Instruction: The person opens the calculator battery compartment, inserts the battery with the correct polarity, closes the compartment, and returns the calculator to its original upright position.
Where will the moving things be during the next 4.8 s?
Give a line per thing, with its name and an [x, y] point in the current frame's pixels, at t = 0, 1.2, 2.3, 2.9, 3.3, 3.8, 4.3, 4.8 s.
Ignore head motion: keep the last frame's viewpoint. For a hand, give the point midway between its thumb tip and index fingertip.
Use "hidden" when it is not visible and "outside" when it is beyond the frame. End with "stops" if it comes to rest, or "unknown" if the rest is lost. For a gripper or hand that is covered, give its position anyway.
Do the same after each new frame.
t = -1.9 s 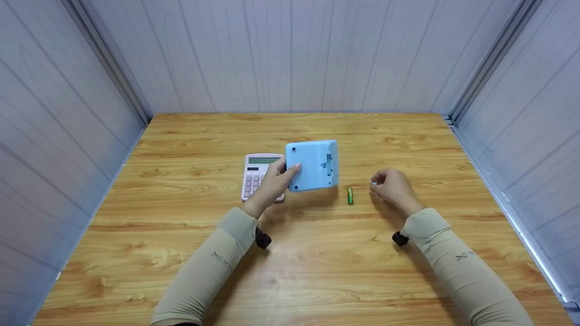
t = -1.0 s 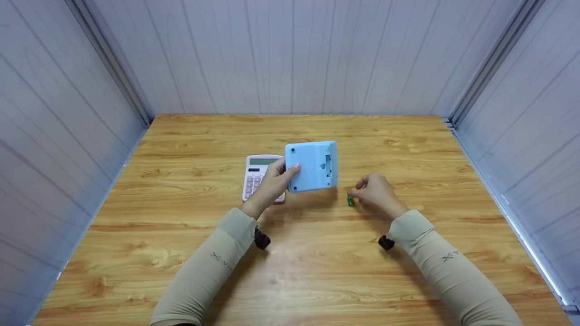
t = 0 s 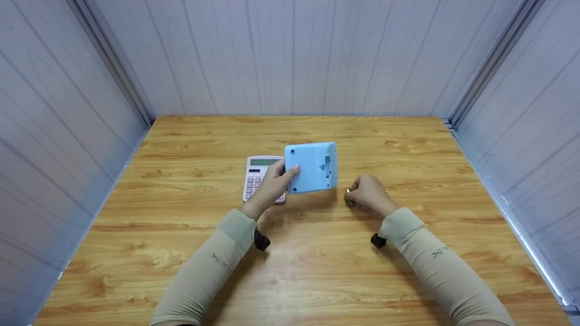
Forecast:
green battery: [349, 197] [349, 171] [337, 168] [335, 170] [334, 172] stops
right hand: [346, 196] [344, 167] [335, 162] [333, 163] [332, 165] [334, 160] stops

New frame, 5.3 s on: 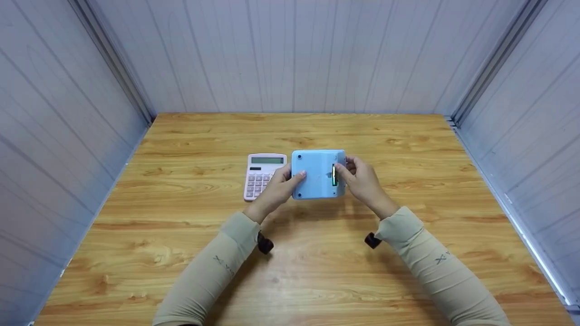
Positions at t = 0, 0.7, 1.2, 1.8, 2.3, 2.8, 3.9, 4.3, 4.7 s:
light blue battery cover: hidden hidden hidden [379, 190] [379, 190] [379, 190] [376, 184] [375, 182] [373, 176]
right hand: [335, 160] [338, 161] [347, 162] [361, 163] [369, 168] [373, 176] [370, 188] [369, 185] [367, 178]

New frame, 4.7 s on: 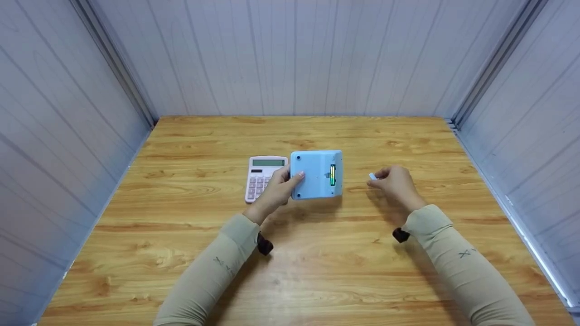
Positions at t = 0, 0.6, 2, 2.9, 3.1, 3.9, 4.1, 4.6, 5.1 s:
light blue battery cover: [373, 177] [367, 171] [346, 175] [338, 174] stops
right hand: [367, 180] [360, 172] [341, 173] [331, 171] [330, 171] [331, 172] [332, 172] [334, 173] [336, 166]

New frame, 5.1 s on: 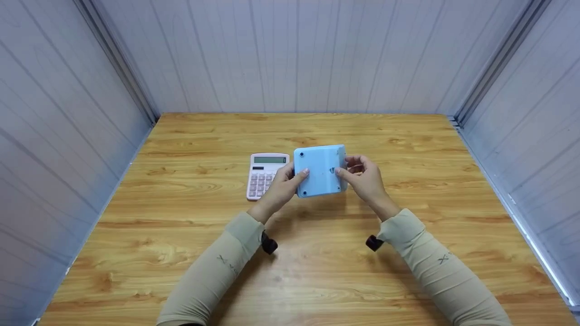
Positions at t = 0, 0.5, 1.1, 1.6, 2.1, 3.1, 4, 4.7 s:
light blue calculator: [320, 170] [321, 172] [323, 173] [323, 169] [325, 165] [326, 166] [328, 169] [332, 172]
left hand: [307, 163] [307, 163] [308, 166] [308, 163] [313, 168] [320, 174] [323, 179] [313, 180]
right hand: [337, 163] [337, 162] [338, 164] [339, 162] [341, 162] [339, 162] [342, 171] [349, 169]

